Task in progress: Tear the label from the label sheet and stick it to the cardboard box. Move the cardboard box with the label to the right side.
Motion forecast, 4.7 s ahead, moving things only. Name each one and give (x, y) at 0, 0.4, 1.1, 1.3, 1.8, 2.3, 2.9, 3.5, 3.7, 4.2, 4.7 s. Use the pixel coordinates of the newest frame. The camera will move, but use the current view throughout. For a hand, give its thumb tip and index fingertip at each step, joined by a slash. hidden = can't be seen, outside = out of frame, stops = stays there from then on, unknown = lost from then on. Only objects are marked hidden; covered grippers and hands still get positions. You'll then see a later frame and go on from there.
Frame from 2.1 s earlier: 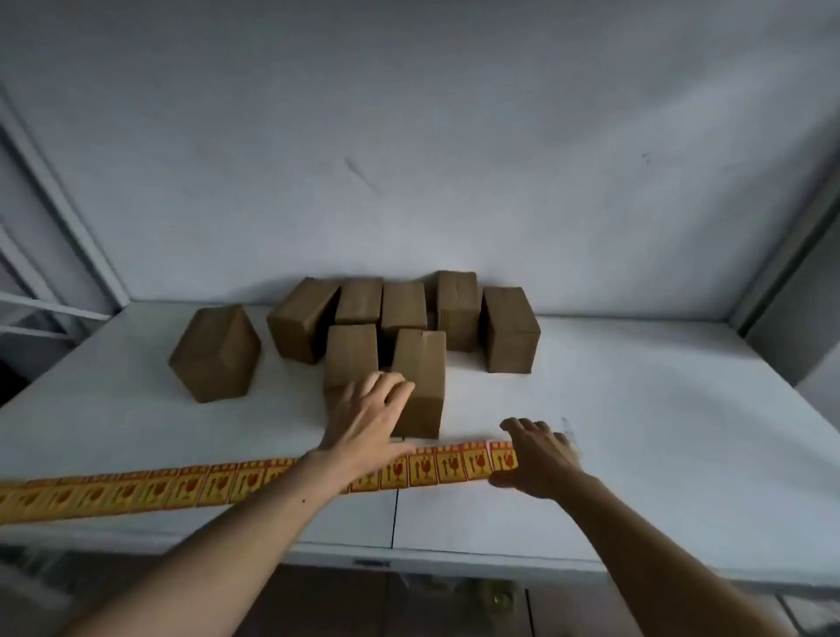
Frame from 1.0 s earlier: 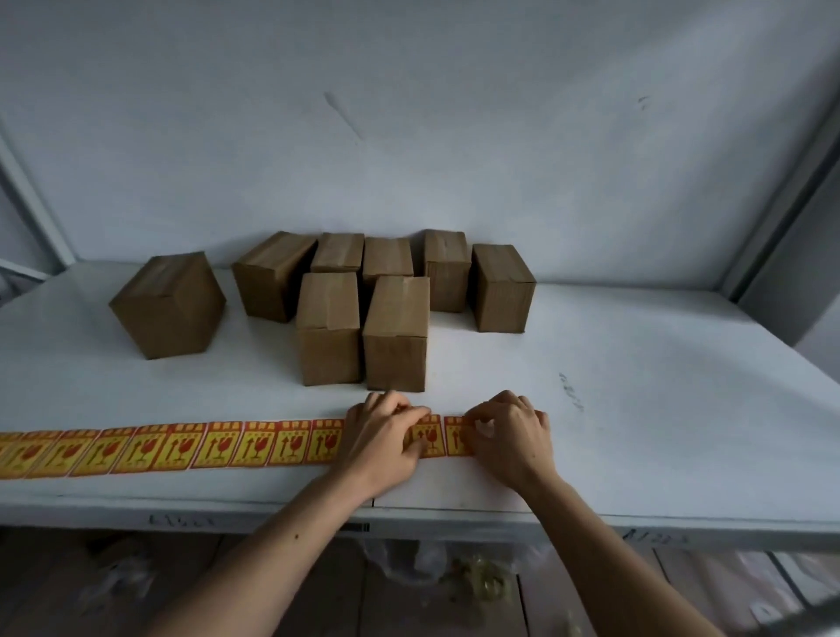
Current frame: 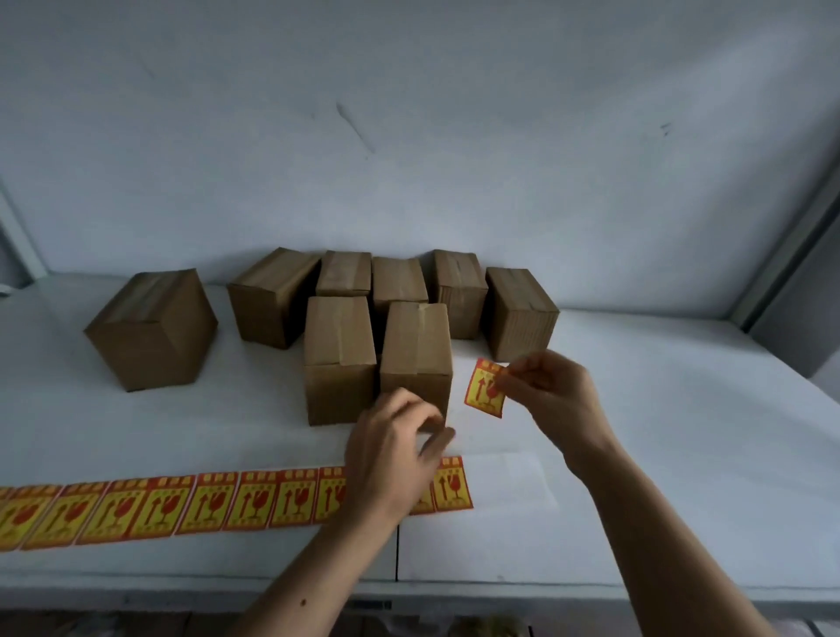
small cardboard box: (416, 357) (416, 357) (416, 357) (416, 357) (416, 357) (416, 357) (425, 364) (598, 388) (607, 358) (613, 308) (598, 321)
small cardboard box: (520, 313) (520, 313) (520, 313) (520, 313) (520, 313) (520, 313) (520, 313) (520, 313) (520, 313) (524, 309) (514, 350)
red and yellow fragile label: (487, 387) (424, 323) (421, 329) (422, 329) (422, 332) (422, 336) (426, 332) (605, 353) (617, 328) (613, 295) (607, 298)
left hand: (455, 430)/(442, 416) (439, 366)/(393, 348) (428, 360)/(397, 350) (429, 367)/(405, 341) (430, 367)/(413, 349) (436, 368)/(403, 343) (426, 378)/(404, 333) (557, 394)/(559, 358) (561, 376)/(550, 330) (523, 340)/(493, 320) (504, 379)/(480, 351)
right hand: (499, 377)/(506, 375) (429, 311)/(432, 304) (424, 315)/(430, 303) (421, 320)/(428, 303) (415, 311)/(442, 292) (415, 318)/(452, 301) (426, 348)/(456, 333) (584, 401)/(629, 364) (614, 367)/(643, 353) (549, 328)/(557, 316) (516, 369)/(552, 348)

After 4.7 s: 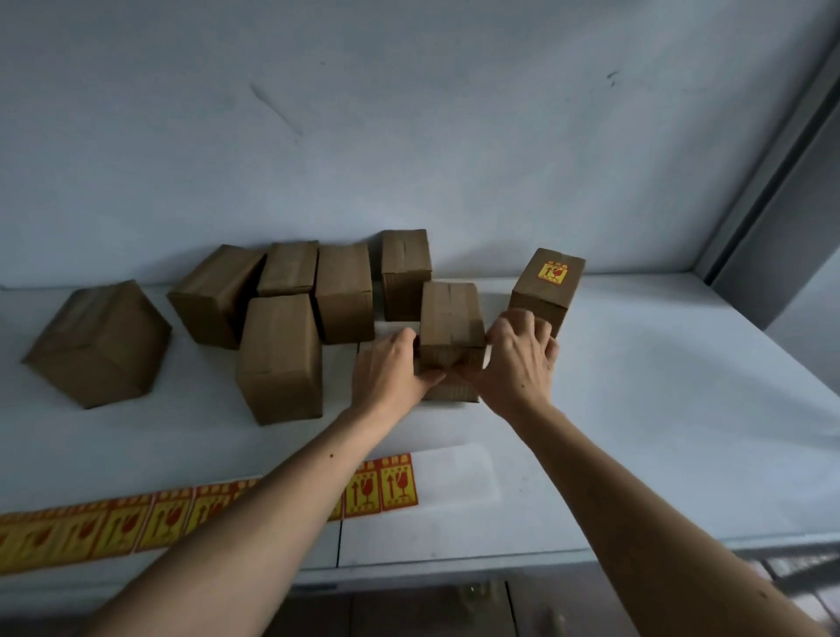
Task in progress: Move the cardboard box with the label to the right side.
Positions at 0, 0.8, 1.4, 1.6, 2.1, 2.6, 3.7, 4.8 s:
strip of red and yellow fragile labels: (210, 510) (154, 529) (145, 531) (131, 508) stops
small cardboard box: (451, 339) (403, 366) (403, 366) (403, 366) (403, 366) (403, 366) (405, 365) (418, 364)
red and yellow fragile label: (398, 481) (399, 481) (406, 444) (420, 358) (410, 327) (407, 328) (408, 332) (417, 332)
left hand: (444, 368)/(421, 341) (384, 493)/(379, 450) (384, 481)/(377, 442) (388, 406)/(361, 395) (411, 346)/(375, 331) (410, 338)/(376, 336) (400, 331)/(380, 339) (413, 327)/(389, 334)
right hand: (454, 358)/(491, 332) (402, 467)/(410, 452) (427, 430)/(429, 427) (436, 352)/(441, 337) (419, 316)/(422, 310) (416, 317)/(420, 308) (412, 341)/(444, 320) (421, 321)/(447, 318)

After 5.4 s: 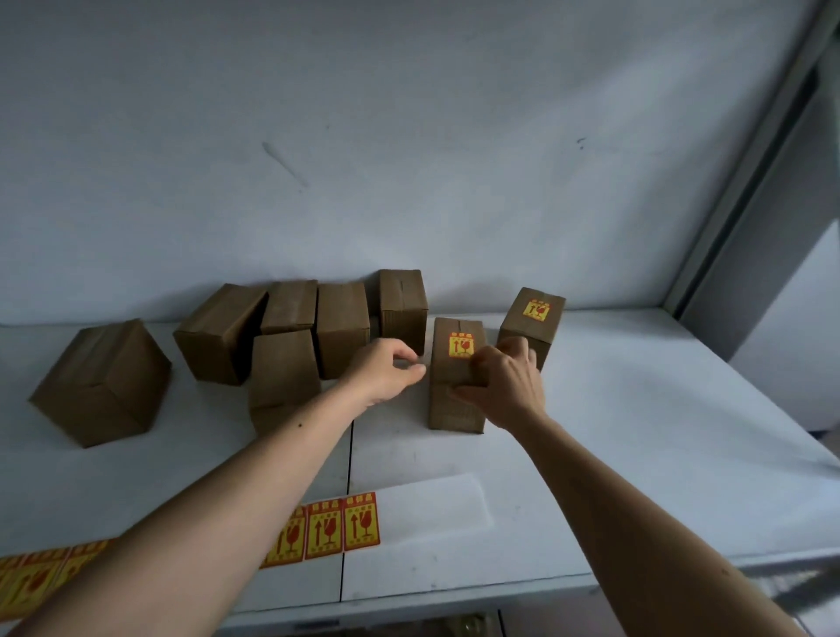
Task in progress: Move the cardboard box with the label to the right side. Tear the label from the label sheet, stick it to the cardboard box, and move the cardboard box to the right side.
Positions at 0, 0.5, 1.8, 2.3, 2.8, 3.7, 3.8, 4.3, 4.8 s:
strip of red and yellow fragile labels: (286, 539) (286, 539) (286, 539) (161, 560) (262, 514) stops
small cardboard box: (457, 374) (470, 315) (475, 309) stops
red and yellow fragile label: (461, 344) (476, 292) stops
red and yellow fragile label: (361, 520) (361, 520) (361, 520) (364, 517) (399, 409) (405, 354) stops
left hand: (423, 364)/(418, 353) (393, 329)/(377, 298) (363, 432)/(350, 391) (333, 536)/(338, 490) (360, 480)/(352, 433) (403, 379)/(373, 360) (404, 380)/(372, 361) (404, 363)/(366, 356) (402, 362)/(368, 356)
right hand: (454, 387)/(477, 355) (472, 318)/(483, 300) (425, 427)/(435, 407) (375, 490)/(377, 489) (412, 404)/(418, 396) (410, 346)/(412, 339) (410, 345)/(412, 336) (402, 347)/(418, 331) (399, 336)/(430, 330)

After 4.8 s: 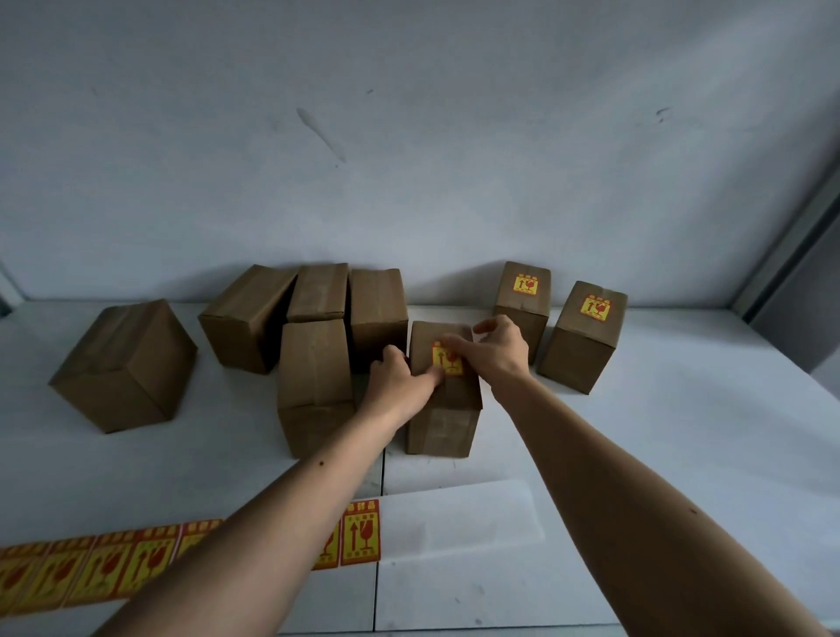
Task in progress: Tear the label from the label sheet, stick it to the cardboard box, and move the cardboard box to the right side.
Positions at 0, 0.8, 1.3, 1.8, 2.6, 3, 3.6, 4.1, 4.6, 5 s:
strip of red and yellow fragile labels: (197, 536) (197, 536) (197, 536) (197, 536) (197, 536) (197, 536) (194, 554) (357, 539) (369, 573) (381, 574)
small cardboard box: (445, 389) (462, 375) (442, 341) (443, 312) (461, 298) stops
small cardboard box: (378, 313) (378, 313) (378, 313) (380, 318) (419, 350) (438, 387) (426, 378) stops
red and yellow fragile label: (448, 357) (465, 344) (448, 307) (451, 287) (463, 278) stops
red and yellow fragile label: (361, 532) (361, 532) (361, 532) (361, 532) (361, 532) (361, 532) (361, 534) (431, 495) (463, 480) (472, 450)
red and yellow fragile label: (328, 545) (328, 545) (328, 545) (328, 545) (328, 545) (328, 545) (325, 552) (399, 517) (433, 511) (441, 507)
left hand: (444, 362)/(405, 351) (454, 399)/(434, 360) (392, 334)/(379, 293) (381, 337)/(372, 304) (409, 367)/(385, 341) (422, 415)/(401, 394) (382, 550)/(382, 479) (418, 477)/(419, 463) (445, 476)/(447, 466) (437, 489)/(440, 445)
right hand: (442, 331)/(475, 325) (463, 404)/(471, 362) (435, 346)/(439, 324) (461, 316)/(451, 299) (428, 362)/(452, 347) (462, 418)/(482, 393) (446, 521)/(454, 464) (509, 449)/(506, 419) (449, 456)/(455, 433) (479, 427)/(478, 429)

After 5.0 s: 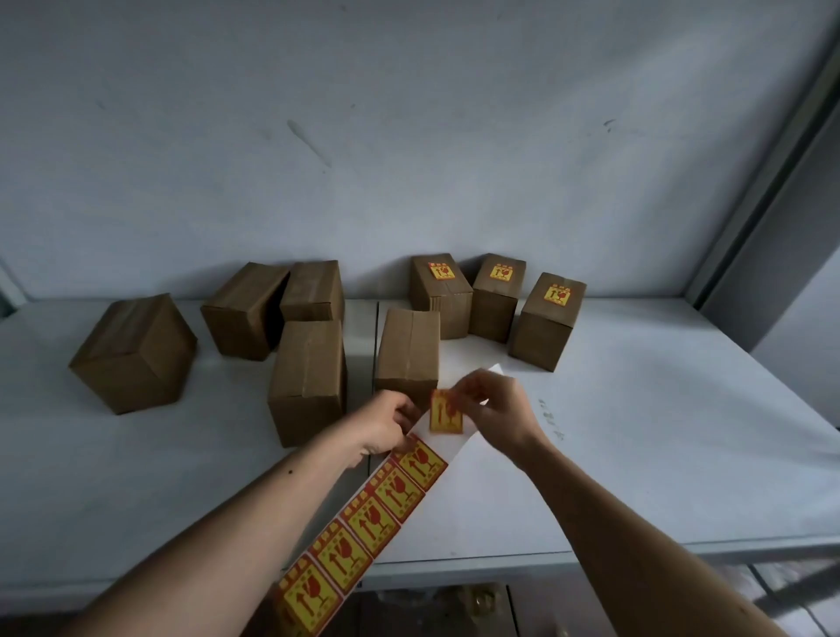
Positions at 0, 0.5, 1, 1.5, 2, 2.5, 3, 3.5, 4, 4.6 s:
strip of red and yellow fragile labels: (370, 517) (379, 501) (384, 500) (382, 501) (370, 512) (359, 523) (371, 498) (394, 493) (404, 482) (362, 449)
small cardboard box: (407, 356) (407, 356) (407, 356) (407, 356) (409, 358) (389, 342) (362, 288) stops
red and yellow fragile label: (446, 411) (419, 332) (413, 335) (406, 338) (410, 337) (389, 314) (361, 271) stops
red and yellow fragile label: (421, 462) (418, 440) (424, 441) (422, 442) (414, 452) (405, 464) (406, 434) (437, 427) (486, 417) (456, 438)
left hand: (418, 447)/(421, 413) (419, 417)/(412, 372) (425, 419)/(417, 370) (423, 420)/(414, 370) (413, 432)/(409, 385) (404, 439)/(407, 433) (400, 455)/(407, 409) (415, 455)/(406, 406) (335, 516)/(353, 509) (295, 459)/(269, 436)
right hand: (453, 393)/(452, 395) (423, 323)/(429, 318) (415, 328)/(422, 316) (404, 330)/(408, 315) (410, 350)/(415, 330) (384, 345)/(398, 321) (408, 325)/(401, 310) (435, 383)/(431, 386) (493, 372)/(491, 381) (485, 397)/(490, 398)

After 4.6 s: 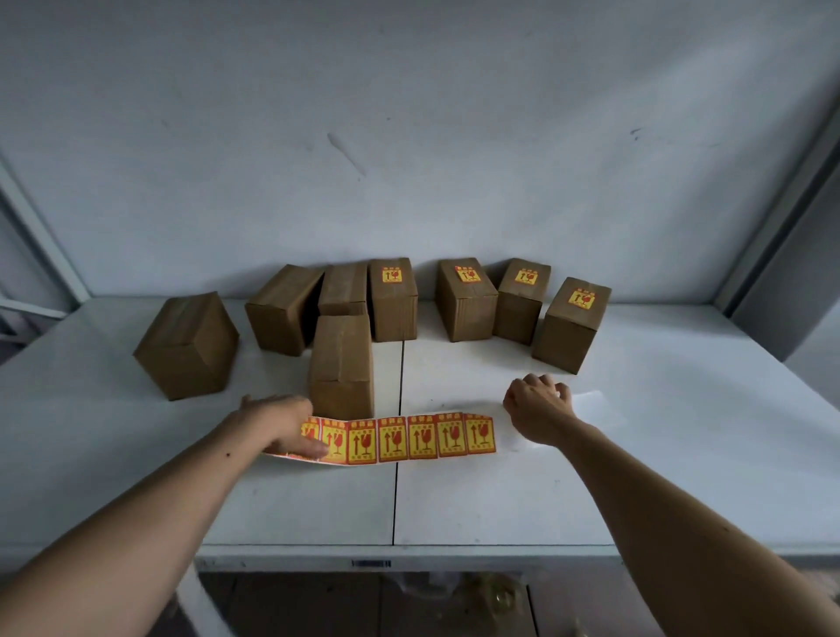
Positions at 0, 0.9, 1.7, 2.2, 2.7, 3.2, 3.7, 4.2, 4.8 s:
strip of red and yellow fragile labels: (391, 440) (367, 438) (376, 418) stops
small cardboard box: (341, 368) (341, 368) (341, 368) (341, 368) (341, 368) (341, 368) (347, 338) (360, 338) (484, 343)
red and yellow fragile label: (480, 433) (469, 400) (358, 320) (350, 320) (352, 324) (353, 329) (355, 325) (364, 322) (481, 317)
left hand: (330, 446)/(306, 425) (336, 420)/(308, 409) (361, 362)/(315, 335) (346, 324)/(329, 327) (348, 323)/(332, 329) (341, 324)/(332, 327) (345, 312)/(332, 321) (357, 330)/(343, 319) (476, 350)/(459, 316)
right hand: (509, 396)/(514, 397) (478, 384)/(481, 385) (361, 310)/(366, 309) (351, 311)/(358, 311) (352, 315)/(364, 309) (342, 315)/(378, 299) (357, 313)/(376, 310) (374, 321)/(382, 316) (480, 350)/(497, 315)

